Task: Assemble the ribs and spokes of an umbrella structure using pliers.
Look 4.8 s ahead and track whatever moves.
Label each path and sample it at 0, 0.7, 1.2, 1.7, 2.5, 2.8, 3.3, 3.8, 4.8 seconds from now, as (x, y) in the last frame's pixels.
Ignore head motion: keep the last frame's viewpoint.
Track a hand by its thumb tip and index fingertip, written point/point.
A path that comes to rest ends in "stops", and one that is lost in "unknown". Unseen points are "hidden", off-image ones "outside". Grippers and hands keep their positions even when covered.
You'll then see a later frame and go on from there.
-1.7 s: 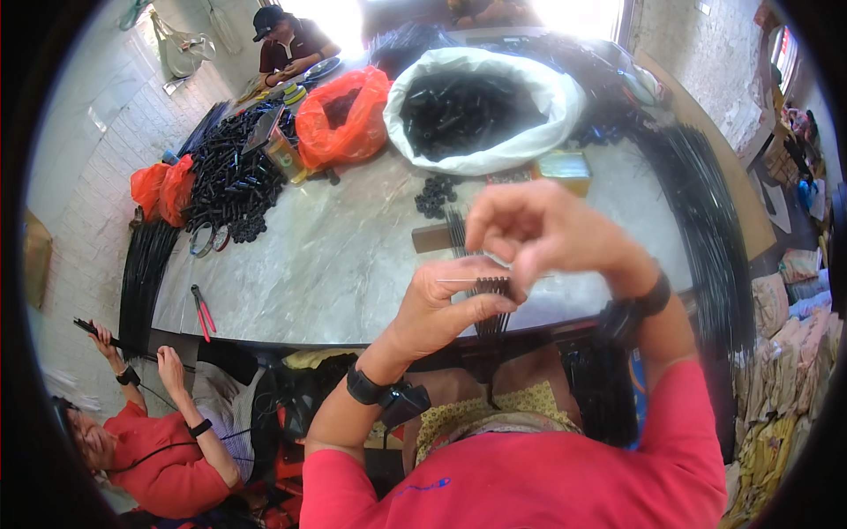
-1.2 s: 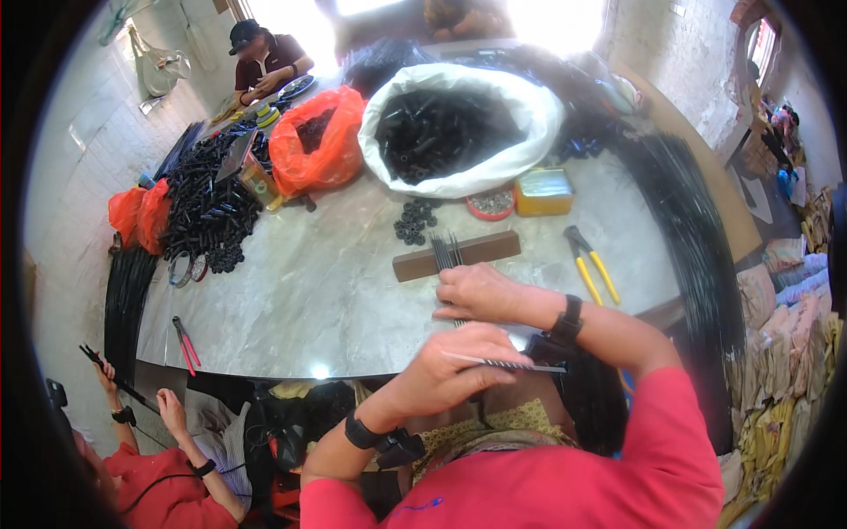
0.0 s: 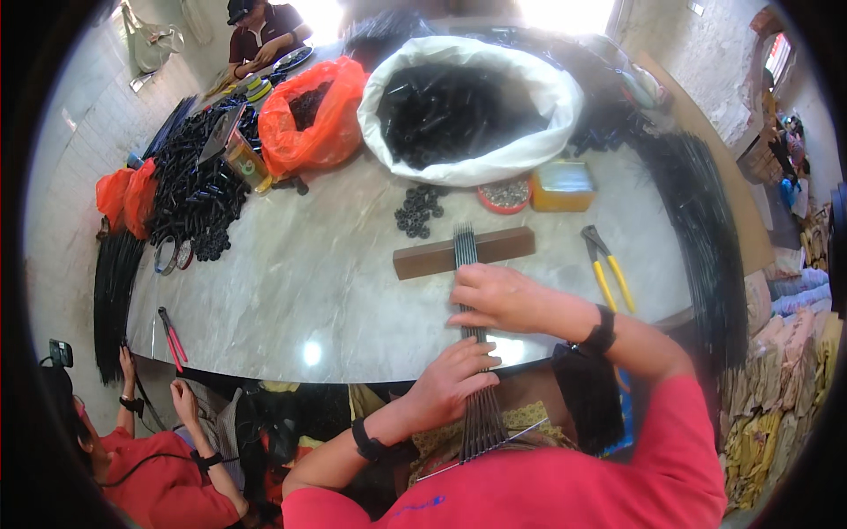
bundle of black umbrella ribs: (475, 354) (466, 339) stops
right hand: (460, 322)/(468, 303) (570, 178)/(566, 174) (563, 174)/(564, 167) (497, 226)/(497, 222) stops

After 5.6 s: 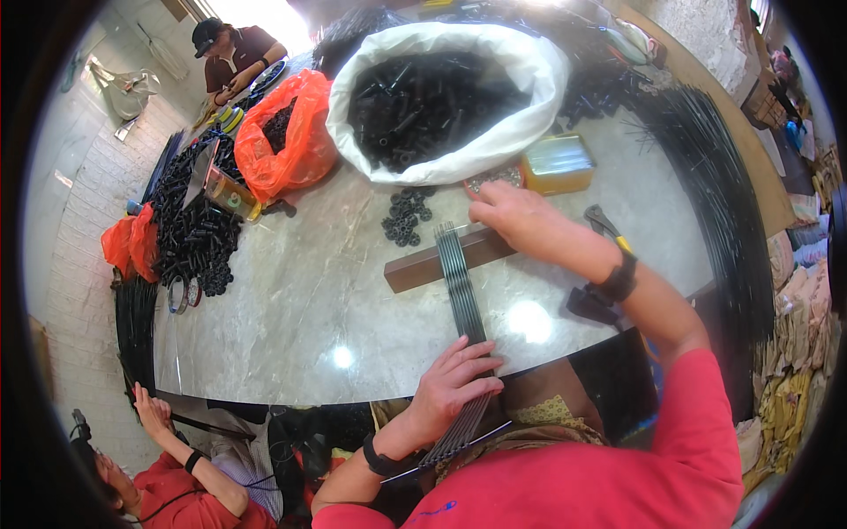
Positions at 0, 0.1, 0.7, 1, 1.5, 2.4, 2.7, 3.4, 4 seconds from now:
right hand: (496, 221)/(483, 218) (495, 221)/(481, 219) (493, 220)/(480, 217) (490, 223)/(480, 219) (483, 226)/(477, 222) (501, 194)/(499, 187) (566, 155)/(564, 151) (567, 150)/(565, 145) (490, 209)/(491, 208)

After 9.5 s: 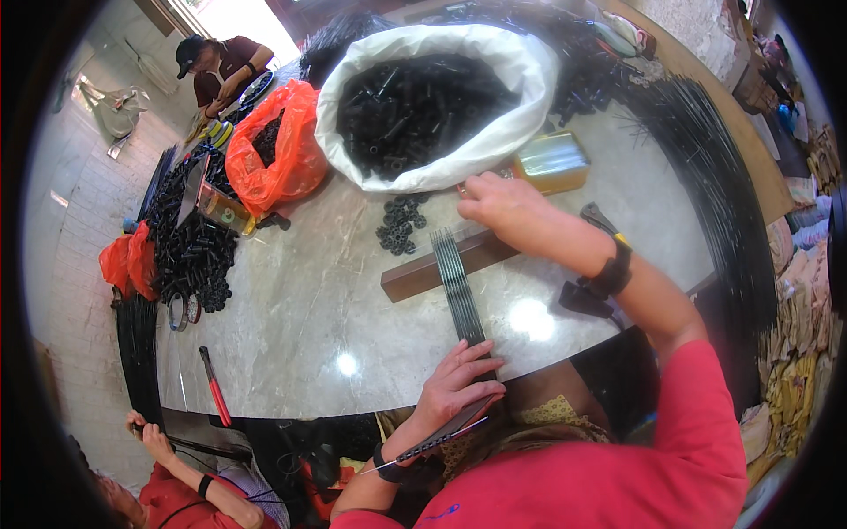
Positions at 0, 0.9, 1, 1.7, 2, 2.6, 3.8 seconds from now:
bundle of black umbrella ribs: (474, 348) (473, 349) (473, 349) (475, 349) (475, 350) (475, 348) (424, 474)
left hand: (496, 397)/(502, 389) (496, 397)/(503, 388) (496, 397)/(503, 388) (496, 396)/(502, 388) (495, 397)/(502, 388) (497, 390)/(501, 382) (377, 482)/(368, 468)
right hand: (481, 219)/(474, 213) (483, 217)/(473, 216) (482, 218)/(472, 216) (474, 222)/(467, 218) (476, 217)/(457, 215) (464, 231)/(429, 223) (546, 465)/(548, 455)

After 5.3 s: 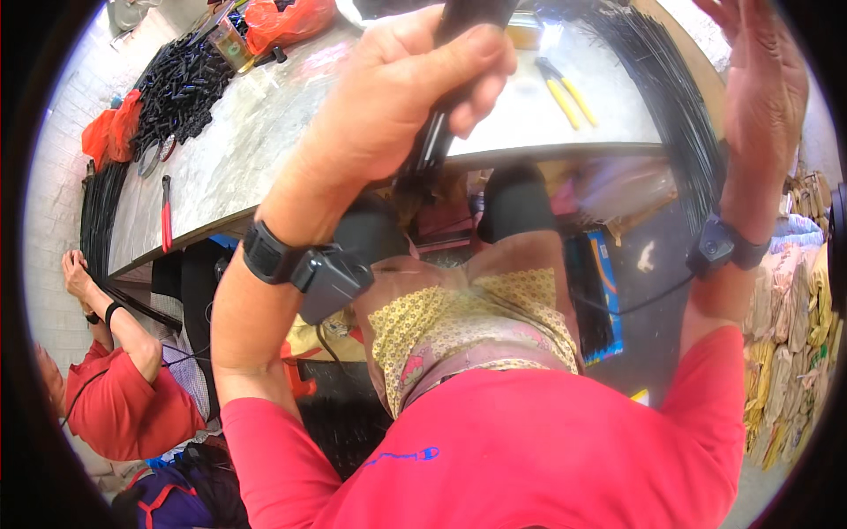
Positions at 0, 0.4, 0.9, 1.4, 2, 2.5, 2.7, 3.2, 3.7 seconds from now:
bundle of black umbrella ribs: (450, 93) (464, 170) (491, 217) (473, 201) (460, 232) (453, 242) (448, 249) (442, 246) (435, 248)
left hand: (496, 39)/(503, 69) (478, 183)/(483, 197) (498, 238)/(507, 244) (465, 208)/(493, 218) (458, 207)/(475, 217) (411, 218)/(411, 211) (399, 183)/(391, 170) (418, 177)/(407, 157) (419, 176)/(415, 167)

